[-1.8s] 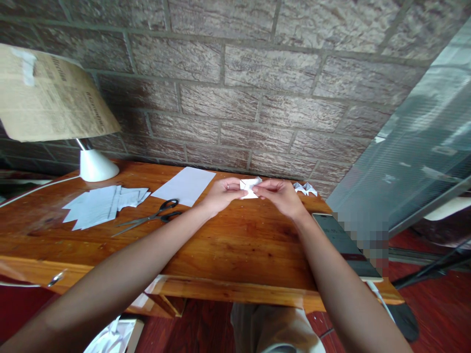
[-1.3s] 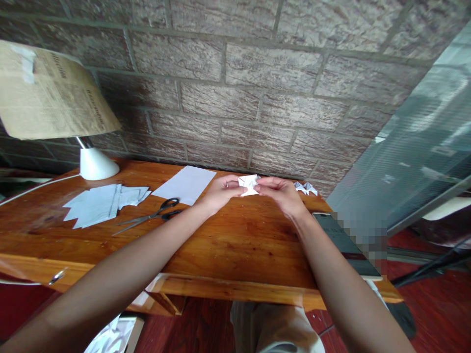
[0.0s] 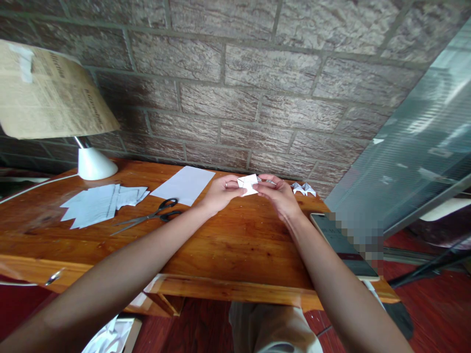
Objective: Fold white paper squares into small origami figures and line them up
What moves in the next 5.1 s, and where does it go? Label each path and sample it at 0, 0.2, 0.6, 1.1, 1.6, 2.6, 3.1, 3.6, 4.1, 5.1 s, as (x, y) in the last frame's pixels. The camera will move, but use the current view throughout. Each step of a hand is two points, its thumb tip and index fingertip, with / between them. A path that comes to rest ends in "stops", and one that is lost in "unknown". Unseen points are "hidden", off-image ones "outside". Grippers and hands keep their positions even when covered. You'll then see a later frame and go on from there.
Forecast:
white partly folded origami paper: (248, 184) (248, 184) (247, 184) (247, 184) (248, 184) (247, 191) stops
left hand: (249, 191)/(245, 185) (250, 191)/(245, 184) (249, 190)/(245, 184) (248, 191)/(245, 185) (248, 191)/(245, 182) (245, 186)/(242, 174) (245, 186)/(244, 182) (245, 183)/(243, 186) (245, 182)/(247, 182) (246, 186)/(249, 187)
right hand: (255, 186)/(259, 177) (254, 186)/(257, 178) (254, 185)/(255, 179) (253, 187)/(255, 179) (253, 188)/(256, 177) (246, 192)/(248, 189) (244, 196)/(246, 190) (243, 198)/(244, 192) (246, 192)/(248, 187) (246, 196)/(243, 183)

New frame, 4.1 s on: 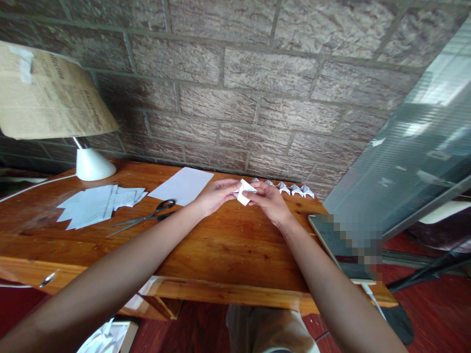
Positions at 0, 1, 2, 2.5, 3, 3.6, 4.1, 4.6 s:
left hand: (243, 184)/(245, 184) (243, 188)/(247, 189) (242, 186)/(244, 185) (242, 185)/(241, 185) (243, 179)/(238, 191) (244, 188)/(244, 187) (243, 185)/(242, 184) (245, 187)/(244, 188)

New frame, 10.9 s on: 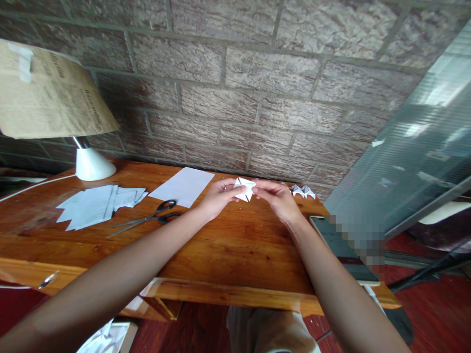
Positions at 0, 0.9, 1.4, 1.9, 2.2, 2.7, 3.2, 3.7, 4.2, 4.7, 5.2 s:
right hand: (253, 189)/(250, 183) (253, 190)/(251, 185) (255, 187)/(251, 189) (254, 185)/(254, 193) (261, 178)/(258, 193) (255, 184)/(253, 194) (258, 186)/(257, 196) (256, 184)/(253, 194) (252, 186)/(251, 194) (250, 188)/(248, 193) (252, 190)/(250, 187)

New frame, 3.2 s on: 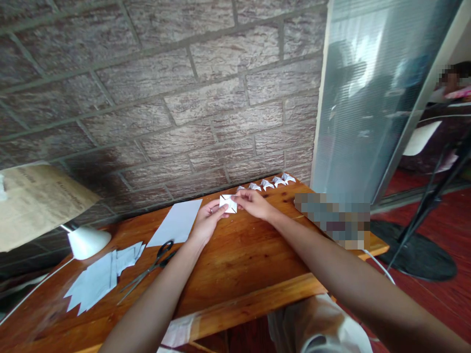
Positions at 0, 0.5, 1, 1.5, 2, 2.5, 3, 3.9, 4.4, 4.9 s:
white partly folded origami paper: (228, 204) (224, 200) (223, 199) (221, 196) (228, 206) (226, 208) (227, 209) (224, 207) stops
left hand: (229, 206)/(229, 199) (231, 206)/(228, 201) (223, 200)/(225, 199) (225, 202)/(225, 196) (226, 205)/(226, 201) (224, 207)/(221, 201) (224, 204)/(223, 199) (223, 200)/(221, 200) (221, 200)/(218, 199) (222, 200)/(218, 197)
right hand: (231, 197)/(237, 205) (228, 197)/(232, 205) (226, 200)/(230, 206) (225, 202)/(228, 206) (228, 203)/(227, 200) (228, 206)/(225, 202) (228, 206)/(227, 205) (227, 203)/(225, 203) (224, 205)/(220, 203) (225, 204)/(224, 203)

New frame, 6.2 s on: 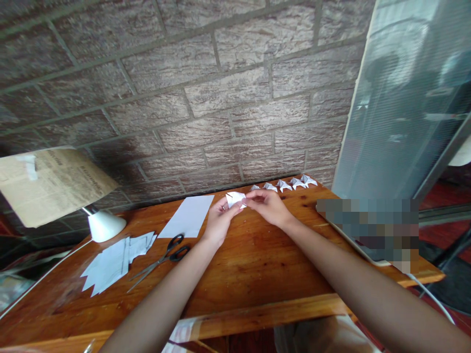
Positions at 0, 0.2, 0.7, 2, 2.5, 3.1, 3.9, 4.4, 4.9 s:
left hand: (243, 203)/(241, 196) (239, 199)/(240, 195) (244, 202)/(244, 199) (239, 202)/(237, 198) (239, 200)/(240, 198) (240, 200)/(242, 199) (245, 204)/(249, 203) (243, 201)/(249, 201) (242, 203)/(249, 206)
right hand: (242, 200)/(243, 201) (242, 201)/(243, 204) (243, 203)/(240, 200) (240, 207)/(234, 206) (244, 202)/(236, 202) (243, 202)/(242, 203) (243, 201)/(243, 202) (246, 200)/(243, 198) (245, 204)/(242, 204)

